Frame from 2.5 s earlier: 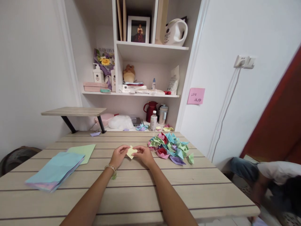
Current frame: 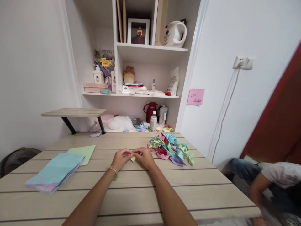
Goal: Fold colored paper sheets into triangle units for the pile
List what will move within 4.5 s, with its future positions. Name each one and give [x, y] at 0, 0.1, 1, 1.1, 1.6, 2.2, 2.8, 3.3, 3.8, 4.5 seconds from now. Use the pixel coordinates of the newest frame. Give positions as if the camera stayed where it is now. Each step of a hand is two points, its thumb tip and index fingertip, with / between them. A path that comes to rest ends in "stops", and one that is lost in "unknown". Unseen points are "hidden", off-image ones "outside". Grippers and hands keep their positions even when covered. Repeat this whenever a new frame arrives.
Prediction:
yellow folded origami paper: [133, 158] [133, 158] [130, 157] [130, 156] [131, 153] [129, 147] [162, 131] [166, 138] [169, 145] [169, 145]
left hand: [133, 156]/[133, 154] [133, 156]/[133, 154] [130, 150]/[129, 151] [129, 149]/[128, 151] [132, 153]/[131, 151] [126, 147]/[125, 145] [127, 148]/[127, 146] [128, 150]/[128, 149] [127, 151]/[127, 150] [125, 150]/[126, 149]
right hand: [134, 154]/[133, 152] [134, 154]/[133, 154] [133, 155]/[132, 156] [132, 155]/[131, 154] [132, 154]/[133, 157] [136, 151]/[135, 150] [165, 140]/[164, 138] [158, 141]/[158, 135] [88, 176]/[83, 176] [71, 180]/[71, 181]

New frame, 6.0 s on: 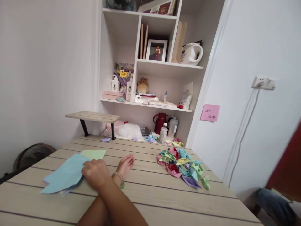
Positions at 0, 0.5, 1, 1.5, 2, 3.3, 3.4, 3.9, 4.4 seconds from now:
light blue paper sheet: [67, 174] [136, 150] [146, 163] [143, 155] [143, 155] [141, 159] [138, 158] [138, 155] [140, 155]
right hand: [85, 173]/[86, 174] [142, 153]/[142, 151] [155, 161]/[152, 158] [150, 159]/[149, 158] [151, 160]/[154, 151] [144, 166]/[144, 157] [143, 169]/[143, 159] [145, 163]/[146, 161] [147, 161]/[148, 156]

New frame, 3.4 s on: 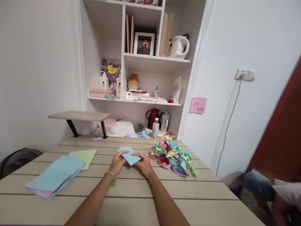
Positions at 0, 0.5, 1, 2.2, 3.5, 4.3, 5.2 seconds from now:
light blue paper sheet: [129, 155] [128, 152] [130, 151] [133, 150] [133, 155] [134, 163] [135, 157]
left hand: [129, 158]/[129, 153] [132, 159]/[131, 155] [130, 157]/[123, 148] [131, 157]/[131, 154] [129, 154]/[130, 154] [132, 156]/[132, 159] [132, 159]/[132, 155]
right hand: [133, 164]/[133, 155] [135, 158]/[136, 157] [137, 157]/[139, 152] [139, 154]/[138, 153] [138, 154]/[135, 155] [136, 159]/[136, 156] [137, 158]/[138, 154]

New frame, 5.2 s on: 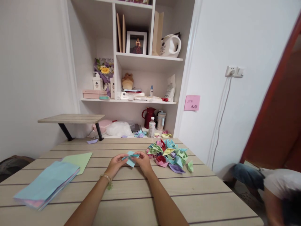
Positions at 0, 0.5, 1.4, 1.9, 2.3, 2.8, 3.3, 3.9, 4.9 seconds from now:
light blue paper sheet: [131, 158] [129, 159] [128, 159] [128, 155] [127, 154] [128, 158] stops
right hand: [133, 159]/[134, 155] [135, 156]/[135, 155] [132, 158]/[131, 156] [132, 159]/[132, 155] [132, 158]/[131, 156] [131, 162]/[131, 155] [130, 162]/[131, 154] [132, 159]/[131, 159] [132, 157]/[129, 162]

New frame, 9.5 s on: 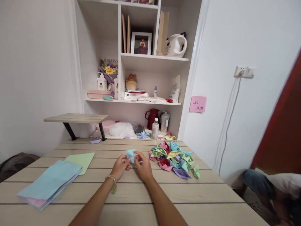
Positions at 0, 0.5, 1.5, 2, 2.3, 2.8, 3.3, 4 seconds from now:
left hand: [131, 159]/[129, 160] [134, 163]/[133, 157] [132, 164]/[135, 158] [129, 161]/[130, 161] [130, 162]/[131, 162] [130, 162]/[132, 161] [132, 161]/[134, 158] [130, 162]/[131, 158]
right hand: [136, 160]/[134, 154] [133, 159]/[132, 157] [135, 160]/[133, 157] [133, 160]/[130, 157] [132, 160]/[131, 157] [133, 161]/[129, 157] [135, 160]/[132, 156] [137, 162]/[135, 158]

